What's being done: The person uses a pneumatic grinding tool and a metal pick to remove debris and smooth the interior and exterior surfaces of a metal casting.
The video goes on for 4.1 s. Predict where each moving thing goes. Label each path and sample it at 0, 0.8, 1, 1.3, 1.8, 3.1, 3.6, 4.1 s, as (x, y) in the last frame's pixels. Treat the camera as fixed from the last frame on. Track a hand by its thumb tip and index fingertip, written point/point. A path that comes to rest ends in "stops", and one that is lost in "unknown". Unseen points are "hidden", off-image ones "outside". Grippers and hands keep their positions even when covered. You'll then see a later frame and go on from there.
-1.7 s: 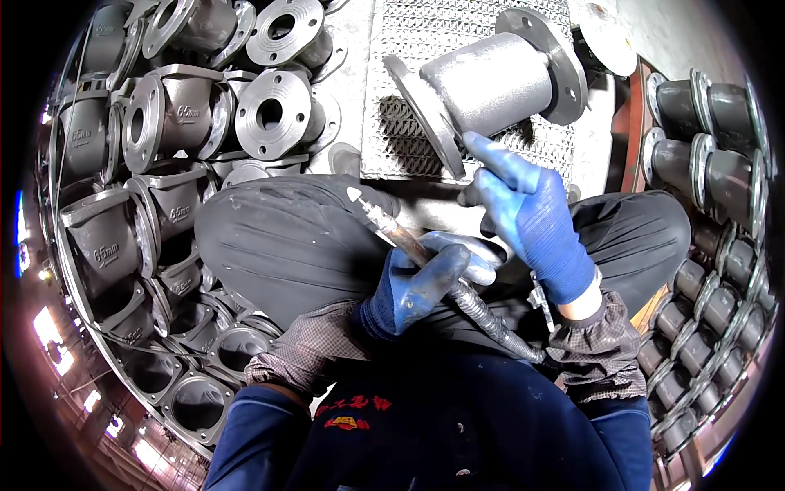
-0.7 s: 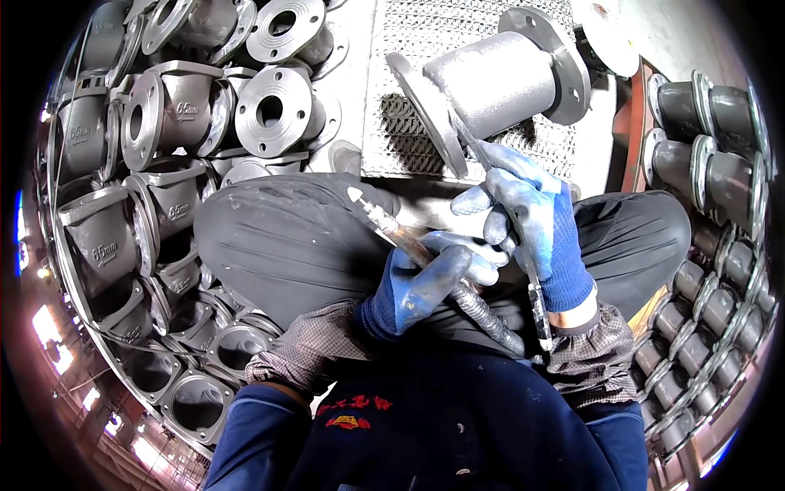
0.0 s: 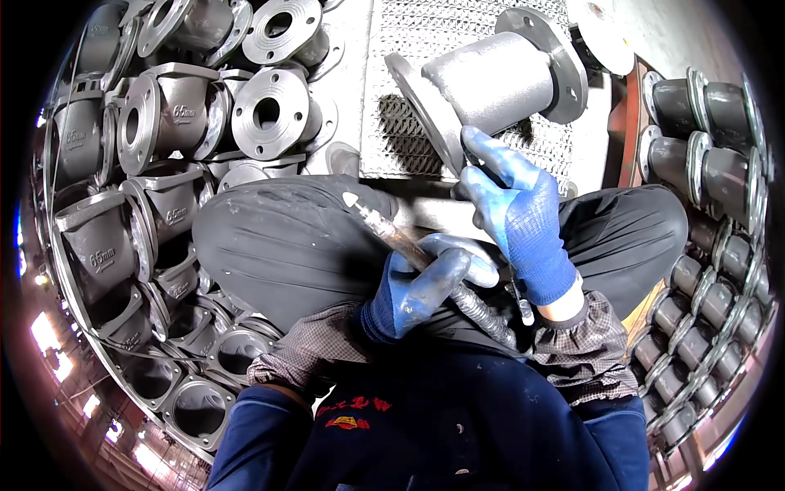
grey flanged metal valve casting: (486, 85) (486, 85) (486, 85) (486, 85) (486, 85) (486, 85) (478, 88) (455, 98)
pneumatic grinder with ribbed hose: (417, 258) (417, 256) (418, 255) (418, 255) (404, 239) (590, 98) (570, 100) (562, 100)
long flat metal pick: (498, 223) (517, 210) (516, 215) (513, 224) (576, 197) (612, 63) (583, 93) (549, 126)
left hand: (463, 257)/(483, 260) (463, 255)/(486, 247) (462, 255)/(485, 250) (458, 252)/(482, 253) (429, 217)/(445, 248) (492, 202)/(473, 196) (384, 77)/(403, 75) (335, 34)/(370, 24)
right hand: (470, 172)/(470, 137) (494, 156)/(470, 142) (491, 161)/(473, 143) (498, 173)/(477, 157) (534, 186)/(506, 157) (585, 61)/(576, 51) (551, 56)/(534, 51) (544, 61)/(522, 54)

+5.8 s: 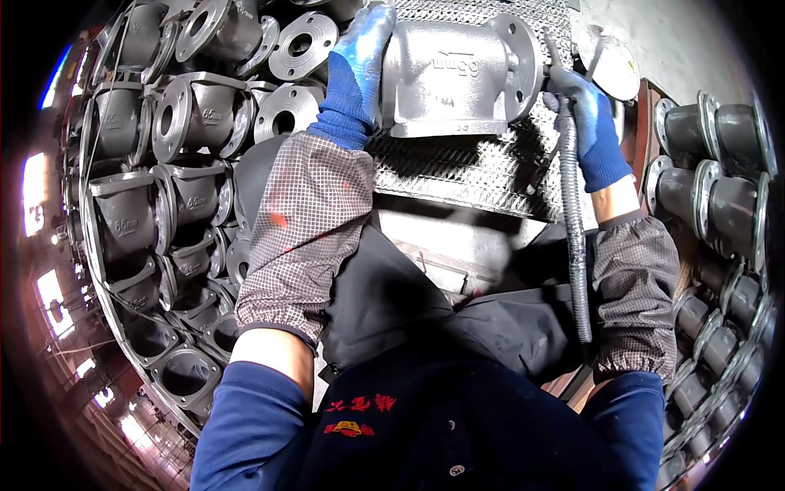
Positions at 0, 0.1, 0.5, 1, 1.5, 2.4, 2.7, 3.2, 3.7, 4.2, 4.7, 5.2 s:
pneumatic grinder with ribbed hose: (565, 117) (578, 114) (582, 108) (556, 125) (451, 185) (508, 322) (515, 329) (520, 335) (514, 331) (439, 251) (489, 236) (489, 236)
long flat metal pick: (581, 92) (599, 81) (600, 102) (577, 139) (469, 197) (513, 113) (494, 84) (504, 75) (512, 76) (498, 34) (577, 58) (608, 64)
left hand: (384, 17)/(391, 5) (382, 26)/(387, 5) (353, 21)/(365, 20) (371, 65)/(363, 70) (415, 146)/(466, 152) (497, 268)/(480, 268) (493, 273)/(480, 276) (491, 281)/(485, 278) (486, 273)/(480, 273) (408, 156)/(400, 139) (432, 137)/(405, 120) (357, 63)/(364, 90)
right hand: (562, 78)/(552, 75) (568, 89)/(562, 65) (580, 72)/(561, 68) (554, 105)/(518, 102) (440, 211)/(431, 228) (469, 96)/(446, 74) (454, 84)/(433, 64) (460, 77)/(436, 59) (471, 81)/(437, 64) (508, 35)/(492, 15) (587, 67)/(578, 46) (602, 47)/(582, 37)

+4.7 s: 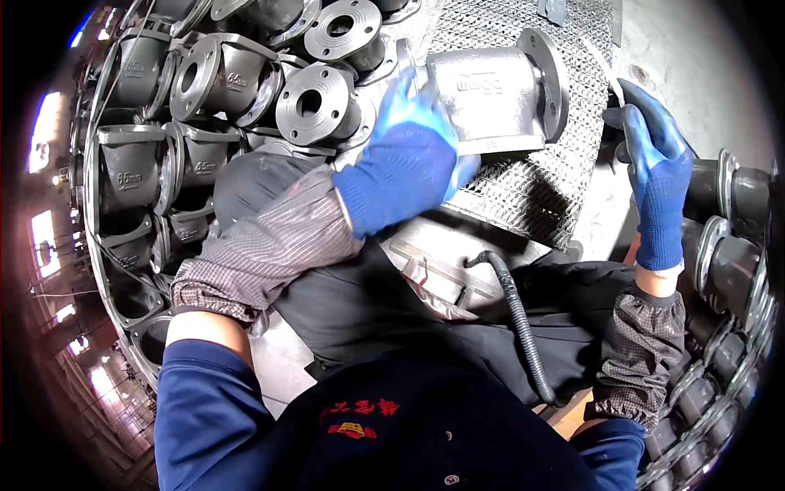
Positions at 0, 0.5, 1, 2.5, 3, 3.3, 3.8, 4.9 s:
grey flanged metal valve casting: (485, 96) (485, 96) (481, 98) (484, 131) stops
pneumatic grinder with ribbed hose: (493, 261) (493, 261) (493, 261) (509, 286) (473, 248) (452, 206) (411, 199) (418, 177)
long flat metal pick: (621, 98) (649, 111) (591, 119) hidden (514, 237) (485, 213) (431, 172) (432, 142)
left hand: (463, 146)/(438, 124) (405, 56)/(406, 85) (384, 61)/(405, 68) (430, 217)/(419, 249) (366, 133)/(422, 159) (388, 67)/(427, 88) (377, 67)/(442, 122) (412, 121)/(418, 115)
right hand: (628, 110)/(623, 87) (648, 93)/(629, 78) (580, 70)/(571, 73) (484, 269)/(490, 258) (474, 261)/(457, 220) (434, 212)/(434, 181) (394, 159)/(362, 186) (406, 146)/(392, 159)

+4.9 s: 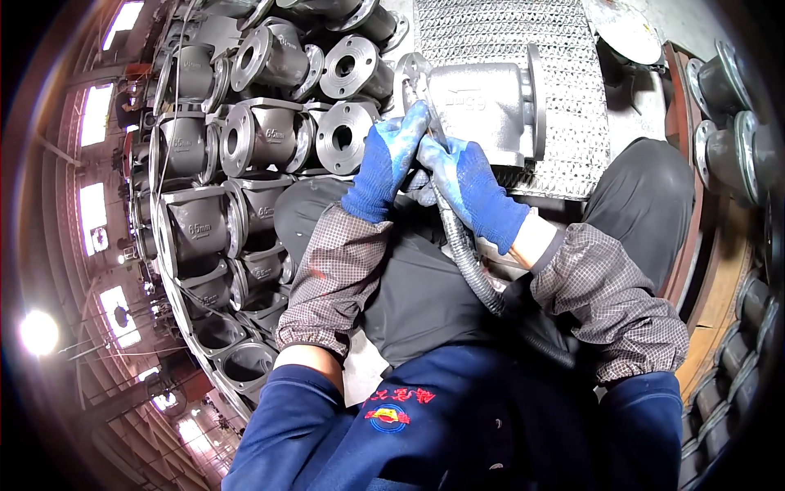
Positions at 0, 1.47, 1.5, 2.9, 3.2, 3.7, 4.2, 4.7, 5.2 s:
pneumatic grinder with ribbed hose: (432, 166) (423, 165) (421, 165) (512, 256) (540, 252) stops
long flat metal pick: (439, 135) (439, 140) (438, 140) (594, 148) (587, 169) (569, 198) stops
left hand: (420, 124)/(426, 119) (420, 136)/(418, 115) (418, 136)/(415, 113) (498, 241)/(497, 251) (400, 84)/(408, 86) (414, 77)/(422, 84) (416, 80)/(421, 70) (414, 74)/(421, 77) (417, 75)/(424, 79)
right hand: (417, 145)/(412, 160) (412, 143)/(411, 159) (409, 147)/(408, 162) (595, 151)/(569, 135) (582, 181)/(579, 155) (568, 203)/(557, 165) (567, 200)/(553, 164) (564, 205)/(550, 167) (562, 214)/(553, 168)

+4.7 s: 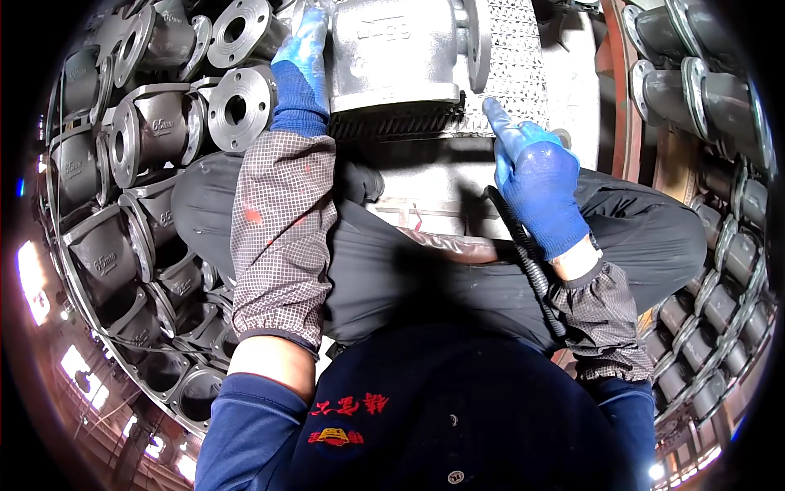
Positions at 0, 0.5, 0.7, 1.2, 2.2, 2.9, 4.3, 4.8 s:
grey flanged metal valve casting: (394, 44) (394, 45) (399, 47) (403, 45) (469, 49) (480, 48) (400, 100) (399, 62)
long flat metal pick: (509, 135) (509, 137) (513, 132) (506, 96) (568, 112) (629, 70) (506, 26) (486, 26)
left hand: (315, 18)/(323, 22) (319, 15)/(327, 21) (319, 17)/(328, 28) (323, 17)/(331, 18) (451, 0)/outside outside (286, 60)/(319, 47) (329, 22)/(307, 22)
right hand: (507, 144)/(488, 103) (504, 154)/(490, 104) (513, 134)/(510, 98) (473, 89)/(503, 71) (551, 78)/(539, 83) (617, 9)/(585, 15) (453, 21)/(443, 15) outside

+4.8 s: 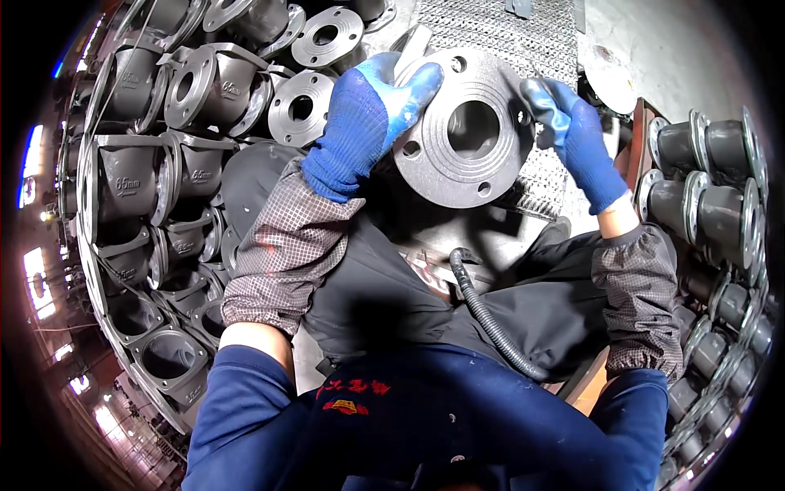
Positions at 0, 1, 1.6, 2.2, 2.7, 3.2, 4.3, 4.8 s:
grey flanged metal valve casting: (461, 125) (470, 126) (476, 118) (481, 109) (500, 103) (505, 110) (470, 129) (482, 120)
long flat metal pick: (540, 120) (581, 121) (547, 125) (581, 114) (599, 116) (587, 133) (532, 206) (611, 170)
left hand: (433, 76)/(409, 64) (456, 62)/(424, 57) (450, 78)/(457, 37) (416, 81)/(437, 83) (434, 65)/(451, 65) (460, 74)/(468, 57) (448, 130)/(432, 78) (448, 106)/(468, 75)
right hand: (536, 91)/(535, 81) (545, 110)/(524, 87) (529, 117)/(525, 86) (564, 104)/(561, 86) (582, 103)/(571, 96) (571, 121)/(560, 112) (518, 178)/(511, 164) (595, 134)/(575, 142)

